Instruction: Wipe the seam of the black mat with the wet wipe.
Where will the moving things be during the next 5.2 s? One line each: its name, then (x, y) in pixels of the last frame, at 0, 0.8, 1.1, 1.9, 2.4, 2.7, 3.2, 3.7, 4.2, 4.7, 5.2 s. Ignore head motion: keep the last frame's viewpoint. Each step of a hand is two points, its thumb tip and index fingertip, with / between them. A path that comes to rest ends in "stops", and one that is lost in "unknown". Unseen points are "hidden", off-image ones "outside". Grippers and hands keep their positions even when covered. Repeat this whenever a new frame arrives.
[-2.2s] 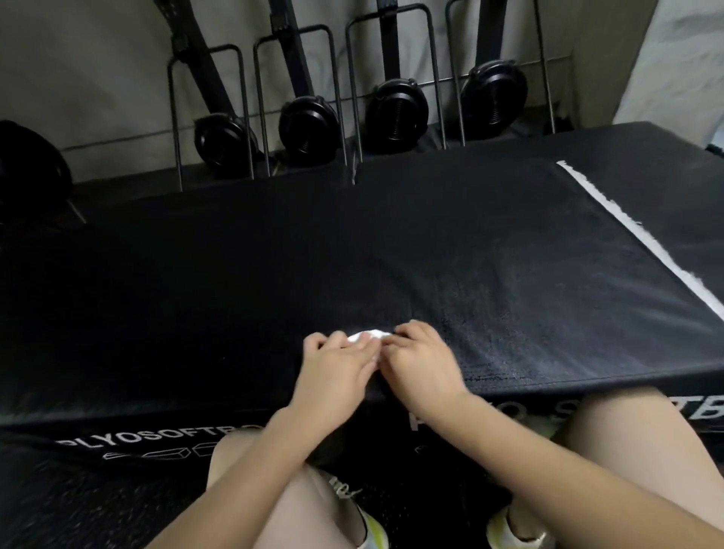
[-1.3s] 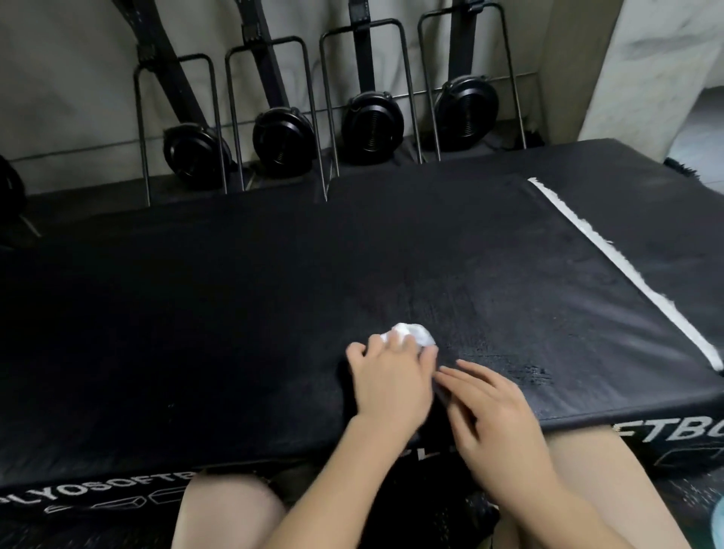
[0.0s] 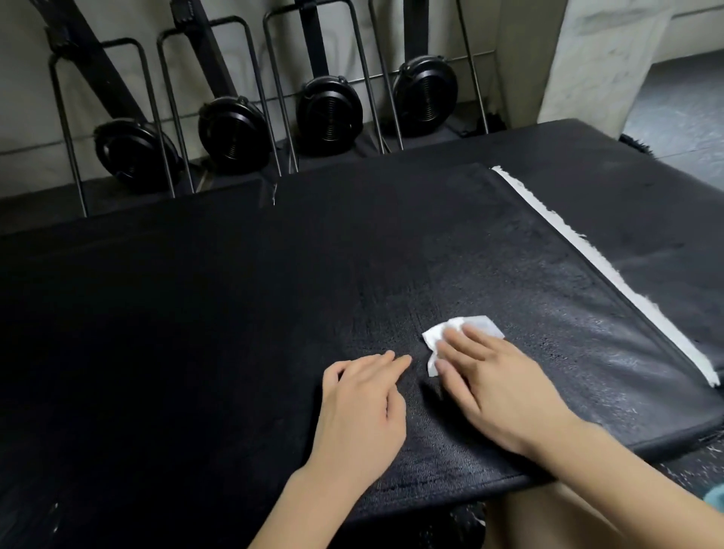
white wet wipe: (457, 336) (477, 345) (496, 355) (503, 363) (487, 334) (468, 295) (457, 283) (436, 221) (435, 219) (421, 195) (410, 172)
left hand: (390, 388)/(410, 361) (435, 380)/(469, 360) (463, 394)/(491, 377) (476, 417)/(500, 391) (465, 374)/(480, 376) (450, 321)/(461, 308) (435, 313)/(444, 317) (415, 243)/(425, 239) (417, 243)/(422, 247) (400, 217)/(412, 211) (388, 189)/(405, 189)
right hand: (439, 360)/(441, 360) (476, 390)/(464, 361) (484, 420)/(472, 382) (477, 421)/(472, 389) (467, 379)/(456, 358) (449, 330)/(446, 320) (440, 316)/(441, 316) (423, 247)/(425, 238) (421, 241)/(419, 249) (406, 211)/(400, 210) (402, 179)/(398, 191)

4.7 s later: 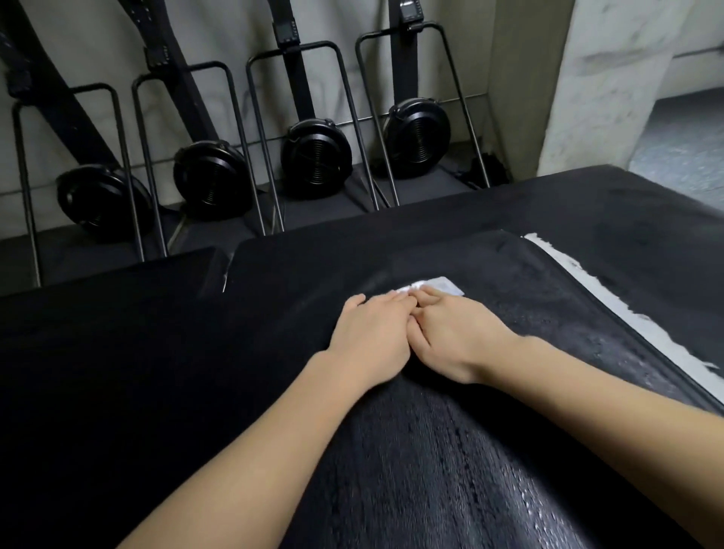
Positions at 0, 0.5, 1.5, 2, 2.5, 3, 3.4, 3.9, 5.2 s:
white wet wipe: (431, 288) (412, 245) outside outside outside outside outside outside outside
left hand: (400, 322)/(419, 309) (380, 270)/(405, 268) unknown
right hand: (410, 315)/(399, 306) (401, 257)/(395, 271) unknown

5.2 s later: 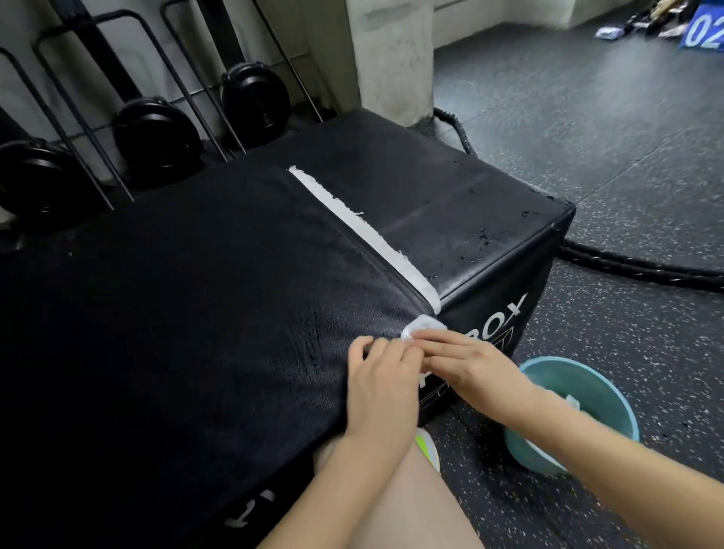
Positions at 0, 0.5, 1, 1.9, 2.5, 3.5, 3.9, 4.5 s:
white wet wipe: (422, 332) (401, 272) (401, 281) (379, 295) (368, 332) (364, 345) (342, 327) (349, 301)
left hand: (407, 363)/(416, 373) (387, 305)/(397, 287) (383, 313)/(394, 291) (364, 322)/(377, 322) (358, 343)/(361, 335) (326, 359)/(344, 339) (344, 369)/(356, 357) (331, 326)/(348, 313)
right hand: (428, 360)/(415, 367) (406, 303)/(391, 307) (401, 318)/(390, 316) (380, 324)/(365, 327) (376, 356)/(377, 355) (388, 321)/(382, 300) (357, 358)/(351, 343) (357, 318)/(354, 320)

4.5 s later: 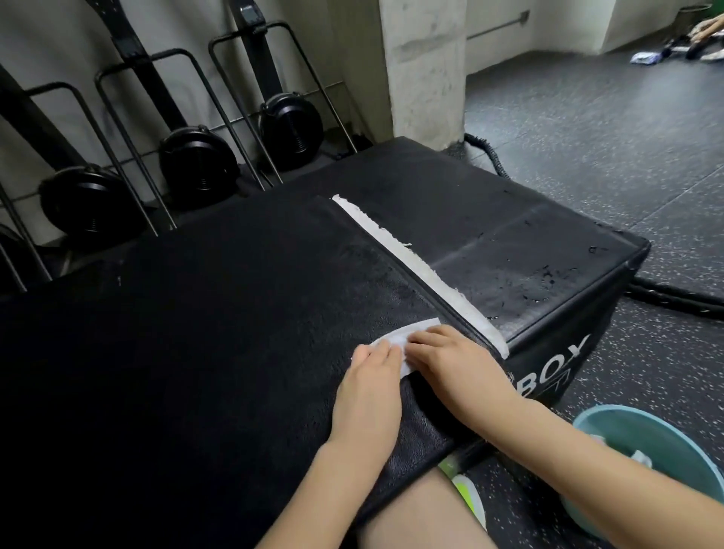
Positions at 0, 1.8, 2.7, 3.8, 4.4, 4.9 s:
white wet wipe: (405, 343) (397, 277) (366, 309) (354, 311) (346, 291) (330, 250)
left hand: (387, 372)/(405, 357) (397, 301)/(402, 267) (382, 344)/(365, 308) (368, 341)/(350, 307) (359, 315)/(345, 291) (339, 265)/(334, 257)
right hand: (413, 362)/(409, 364) (405, 297)/(402, 288) (371, 371)/(377, 324) (347, 377)/(368, 331) (341, 346)/(354, 304) (324, 283)/(331, 252)

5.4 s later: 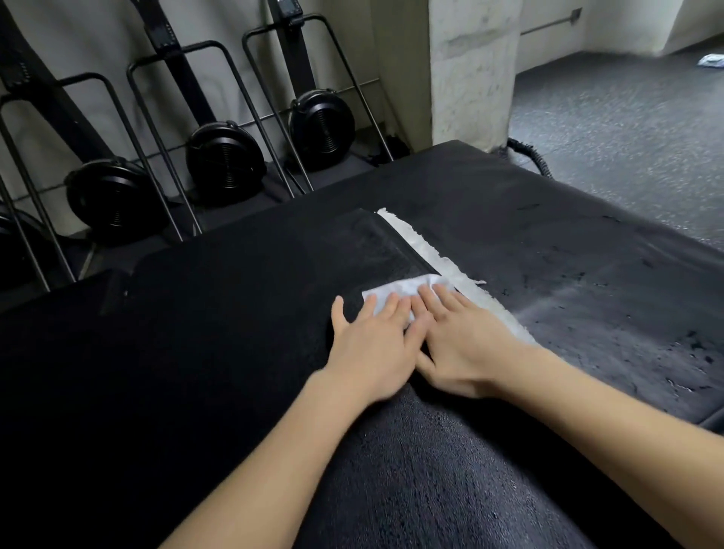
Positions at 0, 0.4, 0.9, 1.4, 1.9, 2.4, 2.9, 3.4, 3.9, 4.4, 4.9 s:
white wet wipe: (406, 294) (455, 346) (448, 315) (614, 513) (440, 331) (377, 257) (352, 277) (346, 307) (319, 242) (307, 241) (326, 228)
left hand: (421, 316)/(412, 294) (492, 392)/(460, 360) (480, 343)/(453, 319) outside (490, 374)/(450, 328) (397, 268)/(387, 268) (362, 297)/(351, 280) (357, 332)/(346, 330) (319, 256)/(320, 251) (315, 252)/(305, 244) (335, 235)/(331, 238)
right hand: (406, 341)/(410, 293) (460, 428)/(469, 360) (450, 375)/(452, 314) outside/(629, 533) (452, 402)/(452, 337) (382, 288)/(386, 265) (348, 326)/(359, 289) (346, 367)/(356, 323) (318, 271)/(317, 247) (307, 265)/(310, 253) (324, 251)/(325, 238)

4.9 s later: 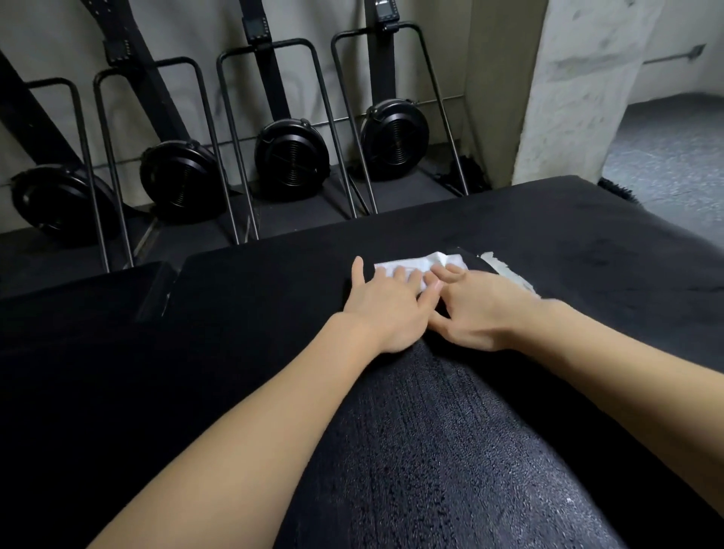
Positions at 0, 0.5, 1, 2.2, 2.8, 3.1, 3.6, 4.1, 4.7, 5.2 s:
white wet wipe: (420, 269) (436, 246) (496, 314) (507, 365) outside outside outside outside hidden hidden
left hand: (435, 285)/(418, 280) (452, 244)/(454, 249) (525, 347)/(491, 330) (527, 405)/(496, 386) outside outside unknown
right hand: (416, 303)/(413, 281) (449, 262)/(443, 254) (514, 370)/(488, 332) (529, 437)/(505, 384) outside outside unknown

